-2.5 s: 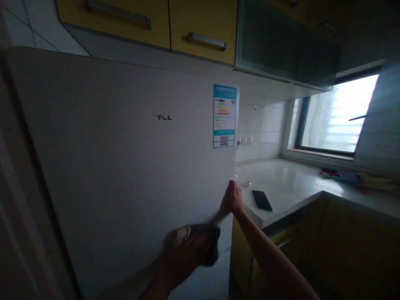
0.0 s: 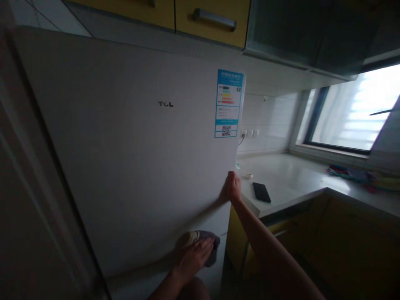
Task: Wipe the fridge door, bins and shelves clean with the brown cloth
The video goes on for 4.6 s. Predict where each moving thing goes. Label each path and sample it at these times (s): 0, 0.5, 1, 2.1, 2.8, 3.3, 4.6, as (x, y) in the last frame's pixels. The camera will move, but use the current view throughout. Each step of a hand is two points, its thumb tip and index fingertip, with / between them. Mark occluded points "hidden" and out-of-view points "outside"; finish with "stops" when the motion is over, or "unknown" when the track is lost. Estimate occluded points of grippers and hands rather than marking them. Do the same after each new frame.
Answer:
brown patterned cloth: (202, 247) (152, 195) (125, 57) (237, 156) (211, 225) (88, 155) (148, 138)
left hand: (206, 254)/(212, 246) (150, 199)/(153, 181) (130, 49)/(99, 65) (244, 175)/(242, 168) (208, 232)/(222, 226) (105, 164)/(72, 130) (150, 142)/(155, 113)
right hand: (233, 173)/(225, 178) (233, 172)/(226, 180) (233, 172)/(229, 182) (222, 213)/(224, 208) (241, 265)/(238, 258) (199, 159)/(201, 139) (198, 158)/(202, 139)

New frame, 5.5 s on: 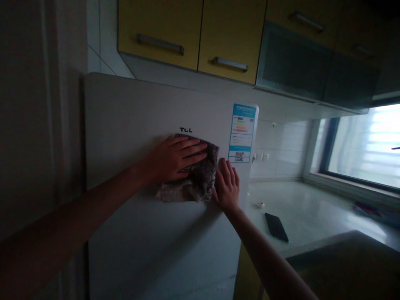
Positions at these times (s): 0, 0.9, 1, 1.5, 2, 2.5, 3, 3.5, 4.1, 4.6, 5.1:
brown patterned cloth: (190, 170) (199, 165) (200, 171) (141, 90) (165, 273) (152, 273) (137, 147) (162, 293) (129, 172) (156, 224) hidden
left hand: (190, 171)/(207, 156) (203, 189)/(211, 152) (204, 192)/(215, 161) (162, 105)/(142, 68) (165, 299)/(177, 276) (150, 281)/(163, 276) (160, 160)/(140, 134) outside/(172, 298) (141, 187)/(143, 166) (156, 241)/(168, 224) unknown

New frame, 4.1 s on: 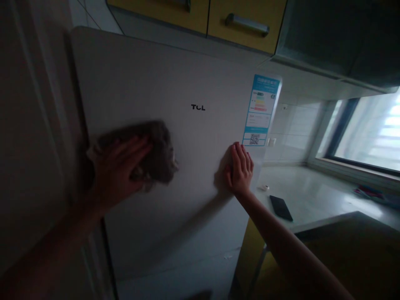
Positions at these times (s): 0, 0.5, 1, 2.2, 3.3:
brown patterned cloth: (138, 155) (167, 206) hidden (231, 129) hidden
left hand: (151, 170)/(152, 148) (169, 221)/(180, 206) unknown
right hand: (229, 165)/(236, 147) (229, 165)/(236, 147) (229, 165)/(235, 147) (223, 180)/(217, 169) (219, 237)/(214, 228)

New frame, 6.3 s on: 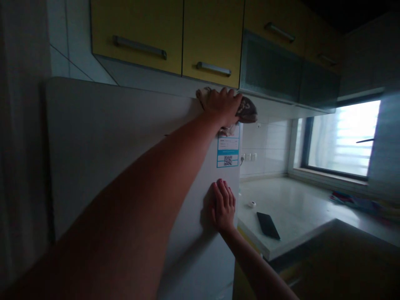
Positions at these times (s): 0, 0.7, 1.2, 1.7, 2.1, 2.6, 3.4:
brown patterned cloth: hidden (160, 99) (90, 89) (92, 231) outside (93, 225) (210, 295)

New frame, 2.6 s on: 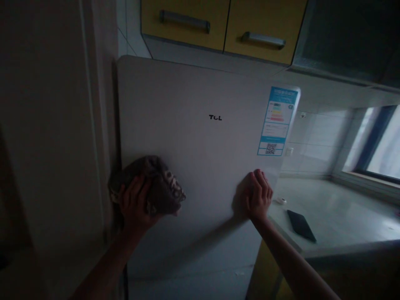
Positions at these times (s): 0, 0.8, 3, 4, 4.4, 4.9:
brown patterned cloth: (149, 187) (232, 266) (152, 236) (150, 177) (149, 147) (165, 237)
left hand: (164, 206)/(148, 180) (233, 281)/(241, 273) (151, 245)/(164, 236) unknown

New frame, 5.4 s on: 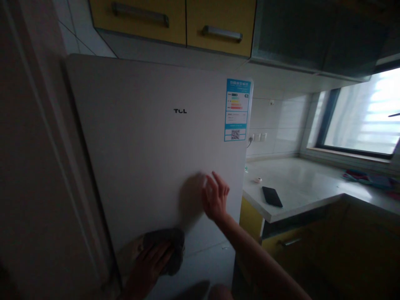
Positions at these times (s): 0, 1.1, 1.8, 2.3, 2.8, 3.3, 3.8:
brown patterned cloth: (156, 252) (228, 110) (117, 161) (242, 101) (239, 217) (252, 106) (240, 214)
left hand: (163, 260)/(175, 249) (157, 205)/(159, 191) (155, 211)/(163, 199) stops
right hand: (205, 190)/(207, 176) (221, 114)/(235, 95) (135, 182)/(107, 170) (227, 108)/(249, 87) (235, 210)/(237, 206) (245, 104)/(252, 96) (235, 211)/(237, 209)

